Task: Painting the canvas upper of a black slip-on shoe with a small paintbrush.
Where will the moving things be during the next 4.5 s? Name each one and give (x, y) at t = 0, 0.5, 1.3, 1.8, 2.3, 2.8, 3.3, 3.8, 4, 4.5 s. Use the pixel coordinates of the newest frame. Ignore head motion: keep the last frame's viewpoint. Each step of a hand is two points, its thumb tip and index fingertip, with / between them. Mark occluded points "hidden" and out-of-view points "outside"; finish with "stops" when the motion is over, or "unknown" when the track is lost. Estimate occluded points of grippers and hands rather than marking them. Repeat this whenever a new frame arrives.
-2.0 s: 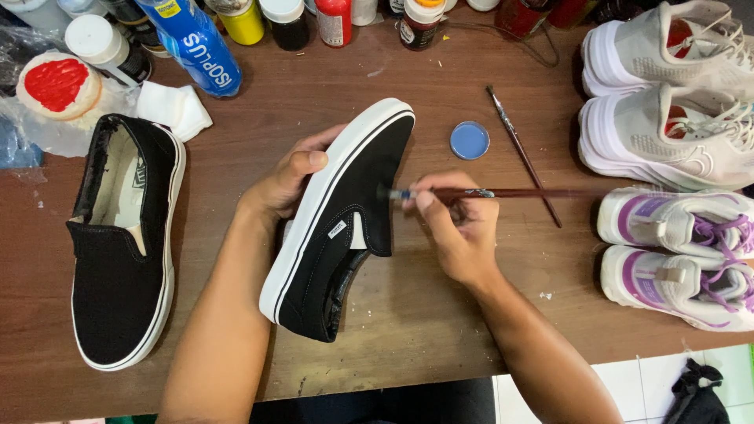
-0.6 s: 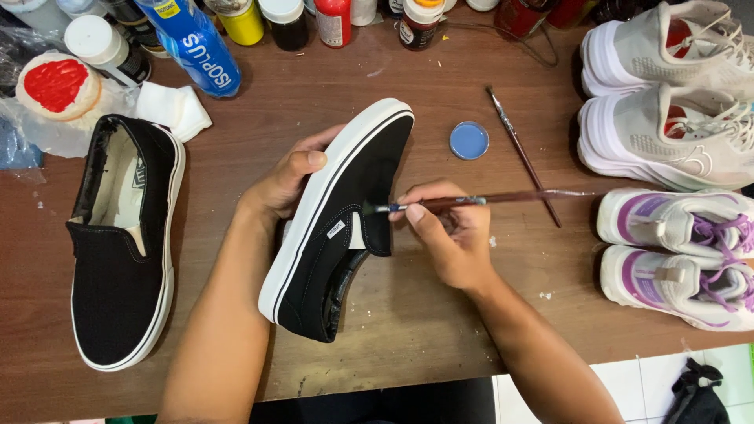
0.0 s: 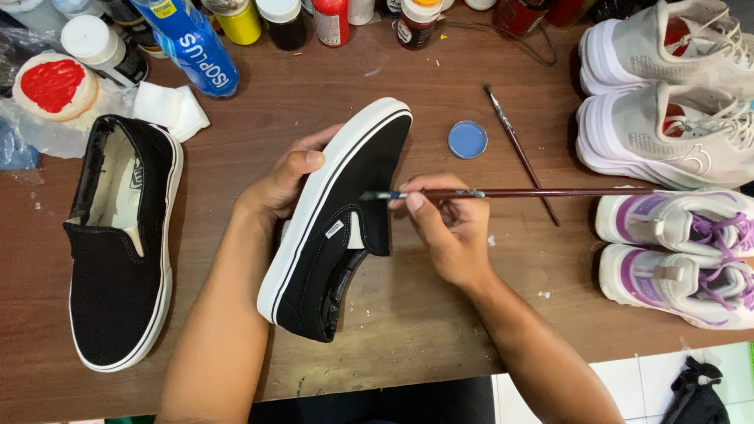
long red-brown paintbrush: (509, 193) (510, 194) (508, 198) (508, 190) (518, 202) (521, 201) (525, 209) (528, 204) (511, 169) (515, 178)
right hand: (407, 194)/(400, 187) (408, 197)/(401, 193) (406, 208)/(399, 203) (411, 204)/(404, 203) (412, 207)/(404, 205) (413, 202)/(405, 200) (421, 195)/(411, 189) (420, 195)/(410, 192) (419, 221)/(410, 225) (415, 227)/(406, 230)

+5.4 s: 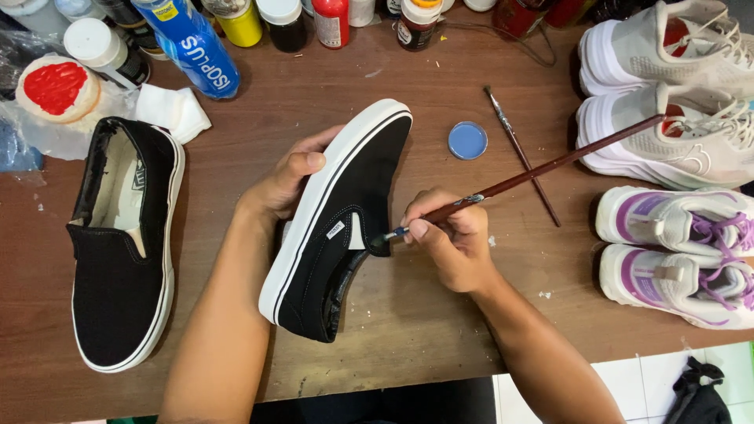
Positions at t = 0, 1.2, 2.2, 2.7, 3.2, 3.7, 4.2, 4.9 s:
long red-brown paintbrush: (517, 180) (533, 207) (540, 199) (513, 180) (565, 185) (595, 118) (585, 111) (587, 111)
left hand: (326, 162)/(366, 129) (328, 164)/(369, 127) (325, 164)/(364, 129) (326, 163)/(364, 127) (318, 153)/(355, 121) (311, 138)/(349, 156) (321, 137)/(351, 169) (324, 138)/(358, 160)
right hand: (412, 225)/(405, 230) (412, 240)/(402, 244) (419, 239)/(408, 242) (420, 214)/(408, 216) (498, 132)/(495, 125) (504, 128)/(496, 125) stops

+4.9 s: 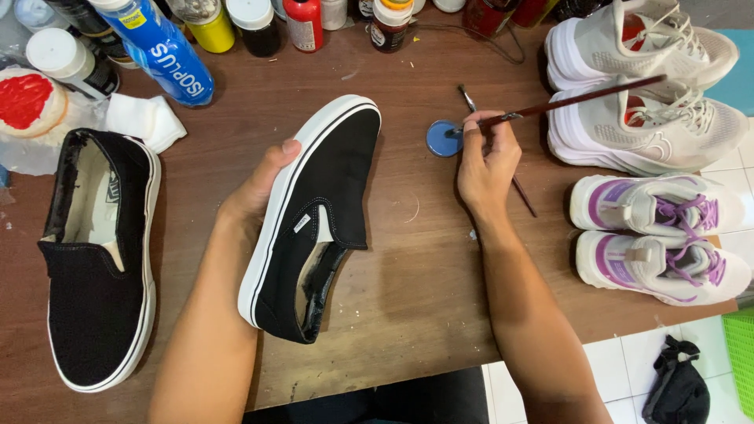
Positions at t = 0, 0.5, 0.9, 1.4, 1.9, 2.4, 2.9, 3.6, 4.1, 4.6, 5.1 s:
long red-brown paintbrush: (554, 105) (494, 186) (488, 195) (493, 192) (492, 184) (490, 174) (553, 96) (545, 95) (548, 95) (552, 98) (568, 103)
left hand: (302, 141)/(337, 162) (309, 151)/(345, 126) (310, 158)/(351, 126) (311, 157)/(352, 129) stops
right hand: (475, 124)/(468, 121) (400, 183)/(396, 172) (391, 185)/(390, 175) (392, 191)/(386, 184) (392, 190)/(386, 187) (400, 180)/(395, 180) (475, 117)/(470, 125) (472, 122)/(467, 128) (472, 123)/(466, 128) (475, 125)/(466, 129) (486, 124)/(479, 127)

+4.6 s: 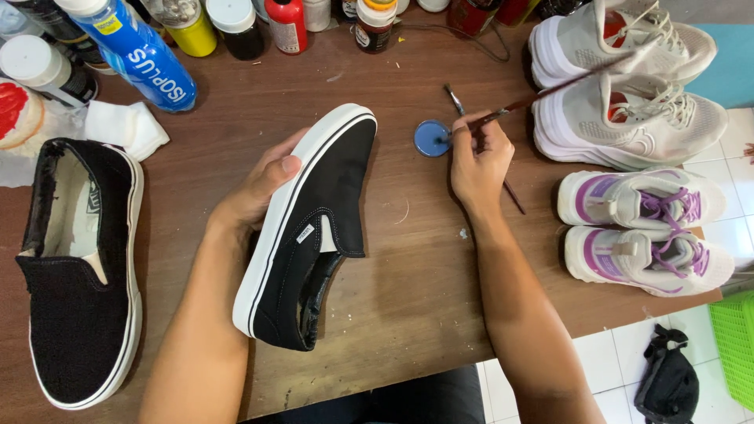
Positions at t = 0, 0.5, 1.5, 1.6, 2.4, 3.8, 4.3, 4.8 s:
long red-brown paintbrush: (536, 97) (553, 101) (575, 112) (565, 108) (567, 94) (481, 199) (477, 194) (480, 202)
right hand: (462, 124)/(453, 129) (472, 123)/(465, 127) (493, 126)/(485, 126) (486, 127)/(478, 127) (492, 111)/(488, 123) (387, 189)/(384, 182) (383, 201)/(379, 195) (386, 184)/(380, 180)

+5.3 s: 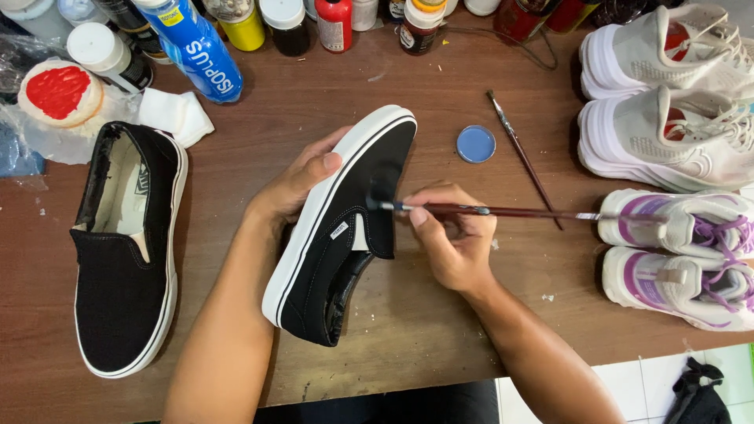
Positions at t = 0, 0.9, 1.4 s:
long red-brown paintbrush: (516, 212) (509, 219) (531, 204)
right hand: (408, 206)/(404, 202) (408, 209)/(401, 201) (429, 211)/(420, 208)

